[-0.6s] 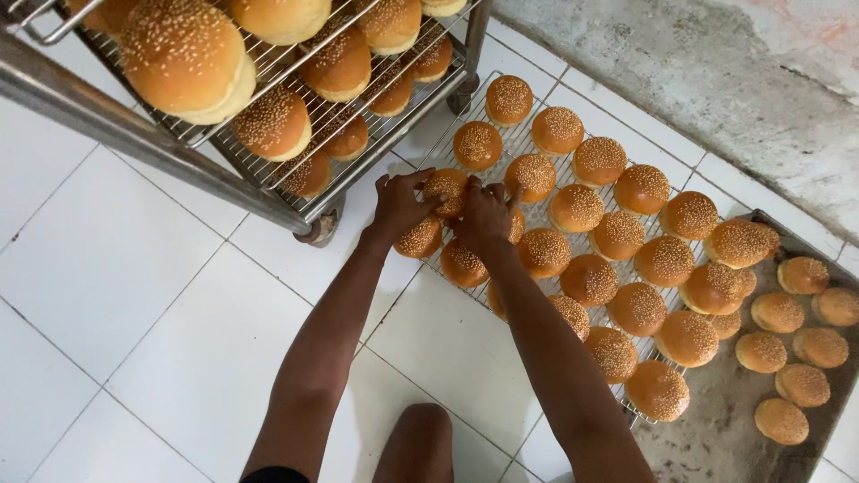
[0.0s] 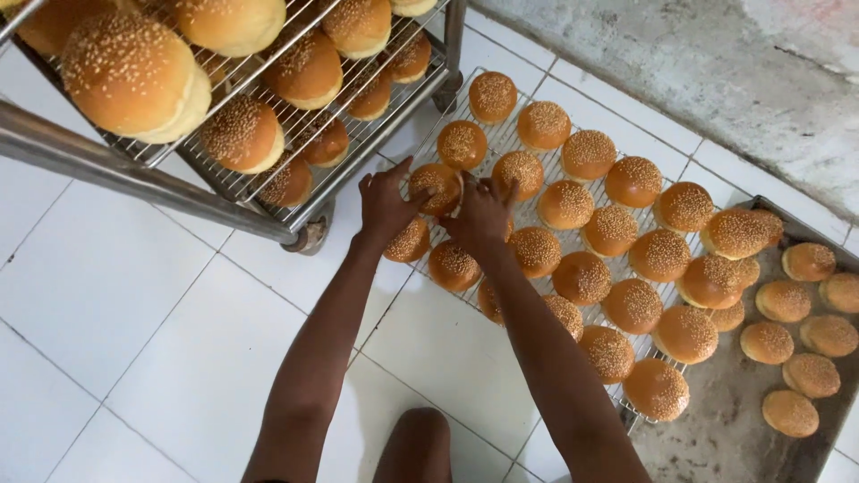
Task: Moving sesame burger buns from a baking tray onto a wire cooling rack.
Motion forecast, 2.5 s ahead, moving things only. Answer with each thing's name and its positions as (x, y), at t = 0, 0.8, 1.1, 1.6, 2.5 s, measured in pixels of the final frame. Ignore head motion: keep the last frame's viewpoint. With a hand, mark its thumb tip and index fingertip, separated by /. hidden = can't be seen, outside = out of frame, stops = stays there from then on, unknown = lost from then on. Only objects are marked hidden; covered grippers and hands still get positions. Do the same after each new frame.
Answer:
sesame burger bun: (498, 224) (488, 227) (490, 223) (477, 223) (477, 223)
left hand: (437, 190)/(411, 157) (488, 242)/(484, 204) (490, 235)/(485, 202) (489, 251)/(503, 241) (537, 270)/(540, 266)
right hand: (438, 221)/(462, 171) (474, 249)/(503, 211) (476, 247)/(506, 211) (515, 275)/(548, 248) (556, 302)/(589, 273)

